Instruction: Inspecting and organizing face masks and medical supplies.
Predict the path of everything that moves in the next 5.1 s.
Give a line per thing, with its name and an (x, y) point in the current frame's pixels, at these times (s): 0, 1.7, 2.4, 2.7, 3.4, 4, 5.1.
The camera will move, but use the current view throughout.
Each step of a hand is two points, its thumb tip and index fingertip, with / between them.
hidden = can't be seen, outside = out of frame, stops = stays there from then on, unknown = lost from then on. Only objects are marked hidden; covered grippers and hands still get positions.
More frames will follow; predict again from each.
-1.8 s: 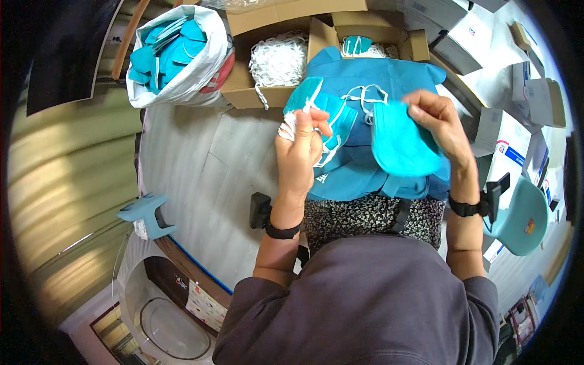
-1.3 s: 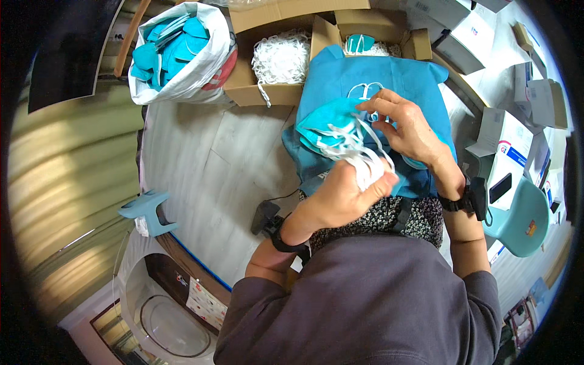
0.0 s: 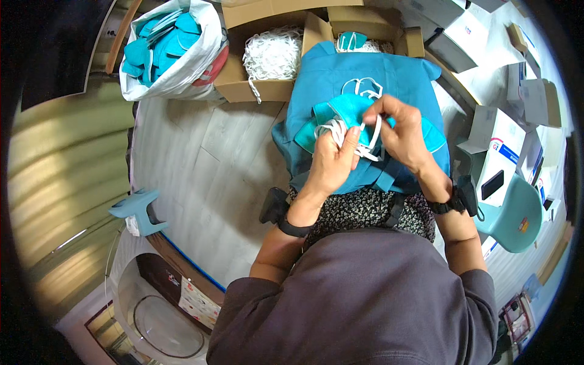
teal face mask: (347, 113) (384, 90) (351, 92) (346, 91) (394, 86) (422, 133) (422, 133)
teal face mask: hidden (346, 111) (346, 111) (346, 111) (346, 111) (343, 112) (339, 85)
bunch of white ear straps: (347, 139) (336, 144) (345, 134) (341, 136) (344, 144) (341, 150) (349, 158)
left hand: (355, 126)/(355, 146) (354, 131)/(340, 125) (341, 118)/(346, 134) (341, 116)/(347, 133) (339, 130)/(346, 135) (346, 163)/(332, 163) (322, 106)/(317, 103)
right hand: (372, 117)/(370, 116) (388, 95)/(383, 105) (388, 92)/(392, 84) (365, 121)/(372, 116) (408, 85)/(401, 79) (341, 98)/(338, 87) (339, 135)/(353, 115)

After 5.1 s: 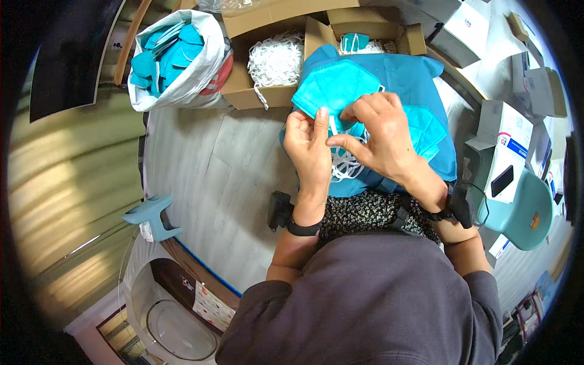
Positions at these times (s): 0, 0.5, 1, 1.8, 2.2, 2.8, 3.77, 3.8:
teal face mask: (335, 89) (342, 104) (326, 98) (360, 109) (347, 112) (325, 112) (403, 146) (403, 146)
bunch of white ear straps: (347, 162) (347, 162) (347, 162) (347, 162) (347, 162) (347, 162) (362, 122) (359, 123)
left hand: (322, 110)/(318, 107) (340, 125)/(331, 115) (329, 121)/(318, 110) (332, 125)/(348, 135) (335, 132)/(333, 131) (318, 126)/(319, 132) (352, 152)/(347, 143) (330, 138)/(323, 131)
right hand: (340, 138)/(353, 118) (358, 130)/(357, 127) (349, 122)/(361, 118) (371, 96)/(363, 86) (358, 93)/(362, 81) (367, 89)/(368, 75) (376, 116)/(372, 107) (373, 121)/(370, 113)

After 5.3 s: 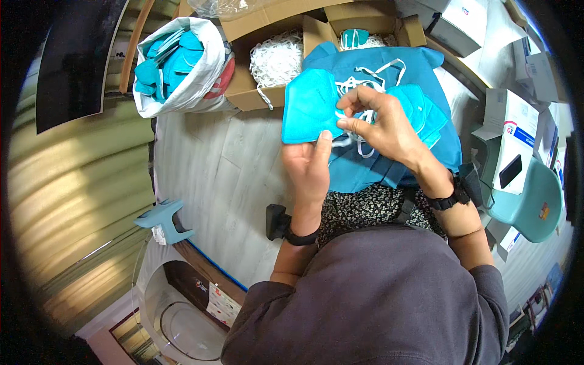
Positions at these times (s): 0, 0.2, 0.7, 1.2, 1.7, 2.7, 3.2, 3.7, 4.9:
teal face mask: (311, 108) (307, 118) (345, 120) (328, 115) (292, 96) (324, 128) (418, 122) (301, 98) hidden
bunch of white ear straps: (363, 96) (363, 96) (363, 96) (363, 96) (363, 96) (363, 96) (363, 96) (363, 96) (222, 22)
left hand: (327, 132)/(311, 110) (334, 126)/(315, 109) (315, 135)/(346, 134) (329, 125)/(328, 124) (295, 116)/(295, 117) (326, 143)/(312, 136) (423, 149)/(416, 108) (299, 114)/(295, 97) (305, 85)/(298, 79)
right hand: (341, 122)/(346, 107) (350, 122)/(349, 114) (361, 96)/(352, 88) (343, 108)/(346, 90) (350, 80)/(344, 75) (380, 57)/(380, 53) (432, 109)/(431, 98) (372, 77)/(376, 45) (259, 21)/(261, 6)

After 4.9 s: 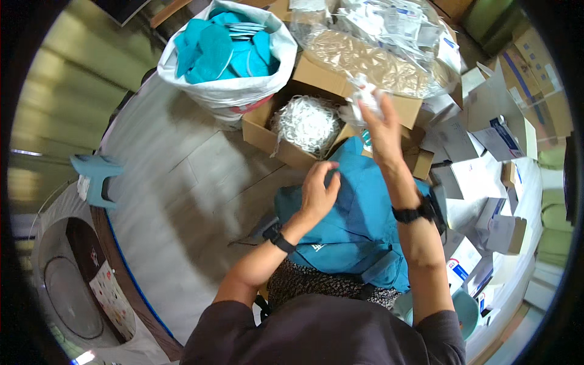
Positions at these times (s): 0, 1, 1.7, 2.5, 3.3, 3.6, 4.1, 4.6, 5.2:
stack of packaged masks: hidden (501, 126) (493, 127) (535, 119) (375, 204) (369, 252) (369, 269) (370, 282) (370, 282)
left hand: (338, 174)/(335, 164) (341, 187)/(337, 167) (349, 178)/(337, 159) (346, 186)/(344, 164) (374, 192)/(377, 182) (368, 243)/(377, 219) (362, 258)/(373, 234) (380, 243)/(383, 236) (388, 249)/(390, 244)
right hand: (357, 104)/(364, 89) (507, 121)/(506, 124) (486, 143)/(490, 132) (537, 141)/(540, 123) (402, 250)/(407, 236) (385, 300)/(384, 296) (382, 298)/(386, 288) (389, 292)/(387, 300) (409, 250)/(411, 250)

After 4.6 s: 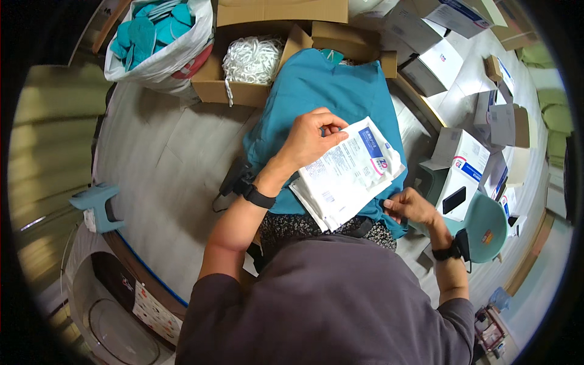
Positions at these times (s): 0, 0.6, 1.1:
white mask packet: (349, 169) (342, 162) (345, 136)
left hand: (345, 137)/(346, 129) (346, 132)/(347, 127) (369, 156)/(374, 158)
right hand: (387, 201)/(390, 212) (375, 129)/(380, 130) (354, 89)/(366, 98)

